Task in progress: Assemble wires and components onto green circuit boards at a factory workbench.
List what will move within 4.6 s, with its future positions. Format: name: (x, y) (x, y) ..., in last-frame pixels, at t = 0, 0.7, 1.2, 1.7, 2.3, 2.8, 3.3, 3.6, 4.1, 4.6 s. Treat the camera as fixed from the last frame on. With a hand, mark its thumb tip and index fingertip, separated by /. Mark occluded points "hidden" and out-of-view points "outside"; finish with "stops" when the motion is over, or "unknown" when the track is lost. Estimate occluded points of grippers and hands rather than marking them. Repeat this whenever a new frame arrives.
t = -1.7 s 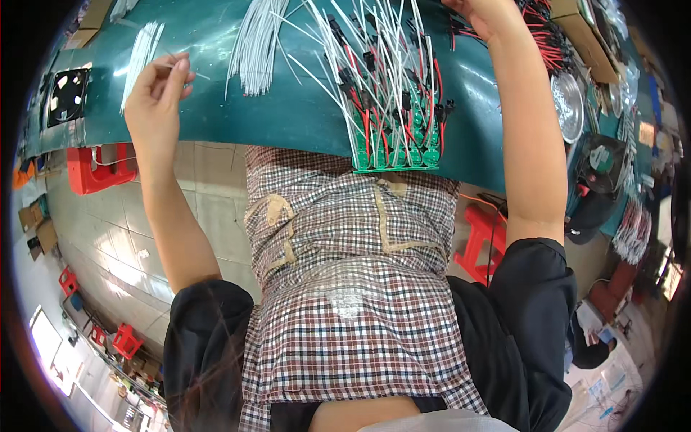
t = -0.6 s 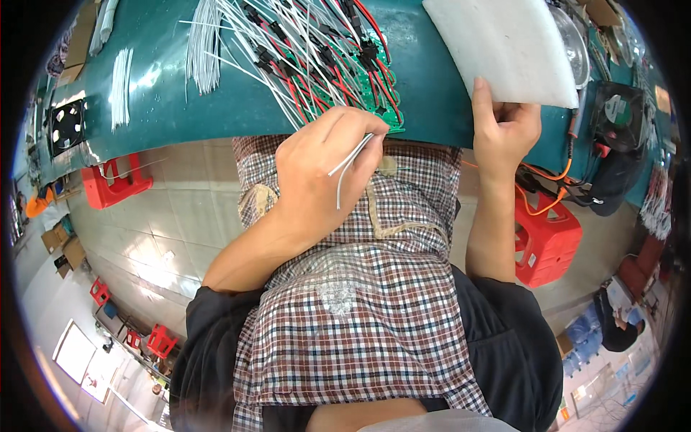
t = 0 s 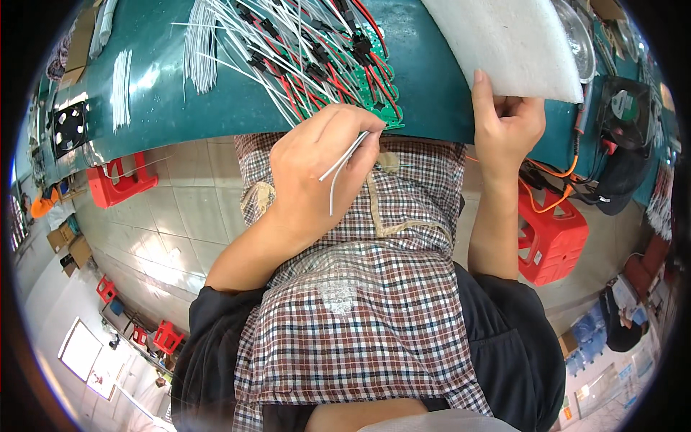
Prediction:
white foam sheet: (513, 45) (514, 47) (520, 41) (427, 88) (350, 63) (352, 53) (335, 45) (266, 26) (257, 41) (265, 37)
green circuit board panel with wires: (349, 84) (349, 84) (349, 84) (349, 84) (349, 84) (402, 131) (354, 143) (239, 68) (268, 83) (279, 61)
few white wires: (342, 161) (343, 134) hidden hidden hidden hidden hidden hidden hidden hidden
left hand: (368, 135)/(371, 129) (387, 133)/(380, 130) (388, 125)/(363, 132) (334, 169)/(313, 164) (294, 99)/(282, 79) (421, 140)/(411, 63) (430, 155)/(407, 59) (385, 124)/(308, 20) (317, 161)/(275, 106) (351, 132)/(333, 93)

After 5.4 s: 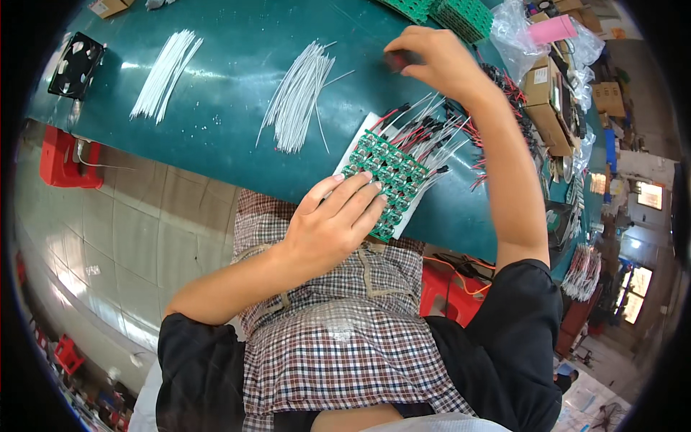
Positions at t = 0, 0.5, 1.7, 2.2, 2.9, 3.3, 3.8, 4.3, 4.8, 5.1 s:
dark metal bar with red end: (408, 60) (427, 105) (423, 116) stops
thin silver solder wire: hidden hidden hidden hidden hidden hidden hidden (193, 296) (230, 233) hidden
left hand: (366, 225)/(376, 200) (360, 221)/(375, 201) (358, 258)/(365, 235) (315, 247)/(312, 242) (290, 261)/(286, 254) (276, 248)/(274, 239) (229, 288)/(228, 274) (152, 313)/(157, 299) (205, 220)/(194, 216) (337, 220)/(332, 203)
right hand: (410, 69)/(396, 51) (431, 152)/(410, 142) (385, 244)/(387, 218) (376, 248)/(373, 239) (378, 265)/(379, 262) (359, 298)/(354, 302) (321, 280)/(309, 254) (294, 287)/(286, 281) (330, 234)/(330, 236) (337, 220)/(333, 226)

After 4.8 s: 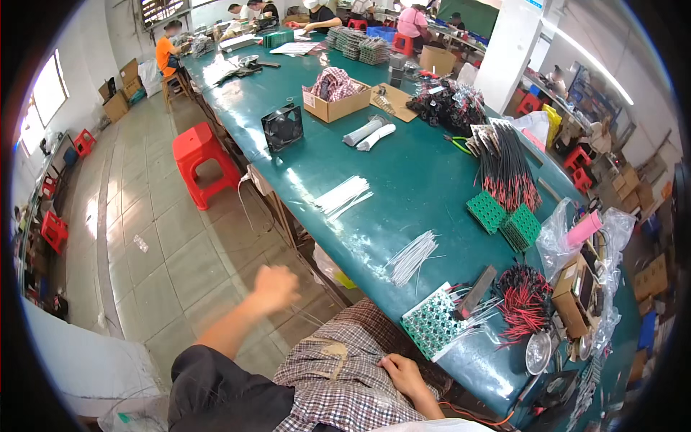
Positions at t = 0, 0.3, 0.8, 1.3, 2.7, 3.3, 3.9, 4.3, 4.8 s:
left hand: (301, 299)/(293, 291) (390, 353)/(391, 342) (391, 346)/(395, 331) (384, 347)/(390, 334) (389, 345)/(392, 331) (389, 350)/(393, 332) (391, 345)/(394, 331) (300, 258)/(296, 262) (239, 94)/(238, 68)
right hand: (380, 359)/(377, 363) (386, 356)/(381, 360) (375, 383)/(376, 388) (381, 420)/(380, 423) (422, 402)/(421, 407) (430, 386)/(426, 386) (423, 379)/(416, 381) (396, 348)/(393, 356) (397, 344)/(393, 353)

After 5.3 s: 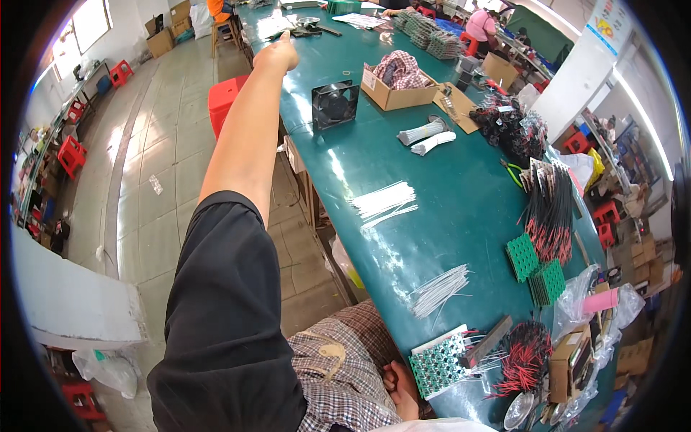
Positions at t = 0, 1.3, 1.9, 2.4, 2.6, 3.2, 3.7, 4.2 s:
left hand: (284, 56)/(285, 32) (366, 115)/(372, 99) (351, 168)/(331, 172) (366, 382)/(373, 376) (371, 396)/(366, 389) (346, 375)/(339, 371) (383, 411)/(377, 407) (387, 401)/(382, 398)
right hand: (392, 362)/(386, 369) (392, 360)/(385, 367) (388, 361)/(382, 368) (373, 385)/(373, 382) (380, 400)/(382, 398) (400, 424)/(401, 422) (399, 419)/(403, 418) outside

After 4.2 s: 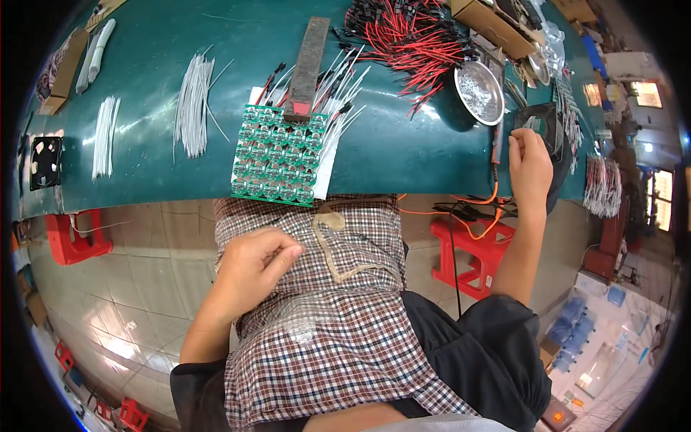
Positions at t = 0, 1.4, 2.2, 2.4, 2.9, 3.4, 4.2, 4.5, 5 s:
soldering iron with orange cord: (497, 145) (506, 153) (528, 131) (529, 128) (485, 141) (480, 147) (453, 150) (452, 149) (464, 148)
thin silver solder wire: hidden hidden (287, 221) (249, 202) (181, 150) (182, 147) hidden hidden (187, 146)
left hand: (298, 250)/(294, 251) (311, 262)/(305, 260) (280, 235)/(280, 231) (245, 219)/(249, 214) (176, 160)/(182, 161) (182, 160)/(185, 163) (155, 159)/(163, 163) (156, 161)/(163, 163) (180, 155)/(180, 156)
right hand: (509, 138)/(514, 137) (497, 140)/(493, 123) (515, 117)/(509, 111) (519, 112)/(511, 110) (486, 126)/(497, 118) (482, 133)/(491, 121) (446, 137)/(458, 124) (442, 138)/(455, 123) (460, 132)/(470, 117)

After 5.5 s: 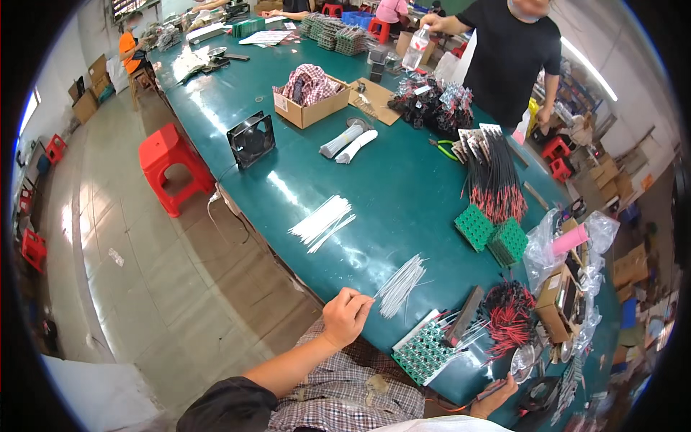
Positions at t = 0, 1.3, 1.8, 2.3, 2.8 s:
soldering iron with orange cord: (493, 389) (491, 385) (492, 385) (496, 394) (532, 391)
thin silver solder wire: (378, 296) (365, 287) (370, 291) hidden hidden
left hand: (371, 302)/(368, 300) (356, 286)/(354, 287) (362, 290)/(359, 291) (357, 293)/(359, 292) (338, 280)/(341, 272)
right hand: (499, 384)/(511, 373) (496, 375)/(508, 369) (496, 376)/(507, 370) (499, 381)/(510, 378) (535, 379)/(531, 381)

